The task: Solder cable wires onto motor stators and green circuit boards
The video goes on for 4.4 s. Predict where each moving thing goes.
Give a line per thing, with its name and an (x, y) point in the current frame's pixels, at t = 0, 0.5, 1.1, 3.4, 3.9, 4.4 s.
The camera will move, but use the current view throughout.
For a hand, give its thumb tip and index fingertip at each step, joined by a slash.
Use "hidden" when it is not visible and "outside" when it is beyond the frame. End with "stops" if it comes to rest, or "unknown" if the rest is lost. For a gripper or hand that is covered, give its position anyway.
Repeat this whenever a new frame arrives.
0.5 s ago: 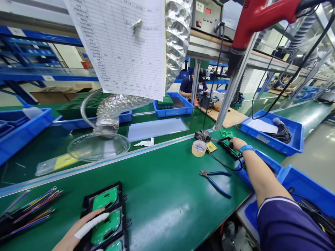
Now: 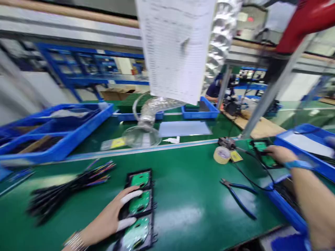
pair of green circuit boards in black housings: (138, 218) (133, 221) (141, 211) (135, 236) stops
pair of green circuit boards in black housings: (239, 160) (211, 160) (176, 162) (174, 158) stops
soldering iron: hidden hidden hidden hidden (137, 198) (143, 191)
black cable with colored wires: hidden hidden hidden (62, 226) (53, 239) (90, 211)
left hand: (133, 215)/(142, 193) (124, 228)/(135, 197) (131, 218)/(139, 194) (92, 208)/(101, 204) (91, 213)/(101, 208) (117, 203)/(126, 200)

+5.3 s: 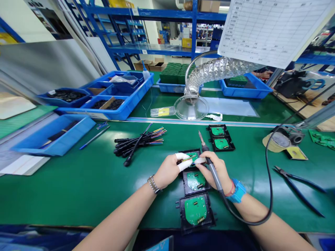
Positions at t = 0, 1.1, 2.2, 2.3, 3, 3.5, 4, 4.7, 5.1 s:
soldering iron: (210, 165) (220, 176) (218, 176) (218, 176) (218, 175) (217, 171) (216, 176) (218, 171) (223, 168)
left hand: (192, 162)/(193, 163) (191, 151)/(190, 153) (191, 151)/(190, 154) stops
right hand: (198, 165)/(199, 158) (206, 167)/(203, 162) (206, 168)/(202, 162) (206, 168)/(202, 162) (205, 169)/(202, 162) (207, 166)/(204, 160) (205, 169)/(202, 163) (206, 166)/(204, 161) (213, 164)/(211, 158)

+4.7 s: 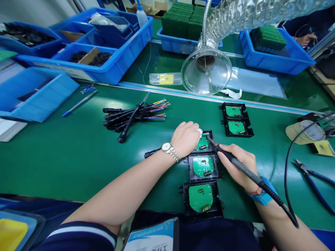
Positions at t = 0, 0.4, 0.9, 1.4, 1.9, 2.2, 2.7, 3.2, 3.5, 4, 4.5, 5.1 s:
soldering iron: (237, 164) (246, 162) (232, 154) (229, 156) (228, 156) (228, 157) (227, 157) (227, 156) (227, 156) (226, 156) (255, 178) (240, 174)
left hand: (200, 135)/(196, 138) (200, 135)/(196, 138) (200, 136)/(198, 137) (201, 136)/(198, 136) (203, 135)/(204, 134) (204, 135)/(207, 133) (201, 138)/(204, 136) (203, 140)/(203, 141) (204, 137)/(203, 136) (202, 139)/(201, 139) stops
right hand: (220, 154)/(218, 148) (231, 154)/(231, 147) (222, 151)/(219, 144) (220, 152)/(216, 144) (219, 153)/(217, 144) (219, 154)/(216, 143) (219, 153)/(215, 144) (219, 153)/(216, 144) (219, 154)/(216, 144) (219, 154)/(215, 144) (234, 161)/(230, 153) (222, 161)/(216, 154)

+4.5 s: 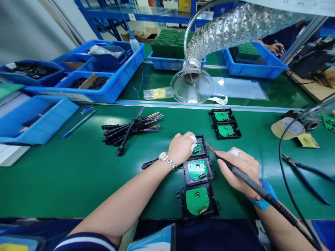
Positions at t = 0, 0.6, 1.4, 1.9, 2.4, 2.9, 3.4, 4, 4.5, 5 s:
soldering iron: (238, 173) (227, 171) (229, 161) (229, 166) (226, 173) (228, 164) (229, 166) (226, 157) (218, 157) (218, 157)
right hand: (220, 160)/(215, 153) (212, 161)/(205, 155) (213, 154)/(209, 150) (213, 158)/(208, 152) (211, 161)/(206, 154) (213, 157)/(209, 151) (216, 158)/(210, 153) (216, 153)/(213, 145) (211, 154)/(206, 148) (212, 155)/(206, 148)

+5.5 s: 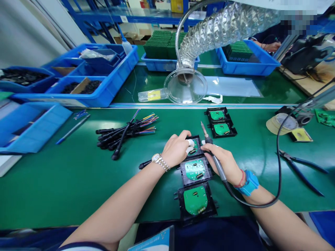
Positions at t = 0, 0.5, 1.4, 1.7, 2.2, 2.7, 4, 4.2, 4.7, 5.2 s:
soldering iron: (214, 157) (226, 173) (229, 160) (228, 161) (225, 166) (225, 165) (236, 160) (234, 158) (240, 163) (222, 173)
black cable with colored wires: hidden hidden hidden hidden hidden hidden hidden hidden (117, 130) (166, 179)
left hand: (192, 147)/(191, 147) (191, 146)/(190, 148) (189, 146)/(189, 149) (189, 146)/(189, 149) (189, 147)/(189, 148) (190, 146)/(189, 148) (192, 148)/(192, 149) (185, 138)/(186, 134) (132, 114)/(131, 115) (193, 176)/(190, 176)
right hand: (208, 154)/(201, 148) (213, 166)/(206, 160) (212, 156)/(207, 153) (213, 157)/(208, 153) (211, 161)/(206, 155) (212, 160)/(207, 155) (221, 153)/(219, 144) (222, 153)/(221, 143) (225, 154)/(224, 145) (204, 174)/(203, 162)

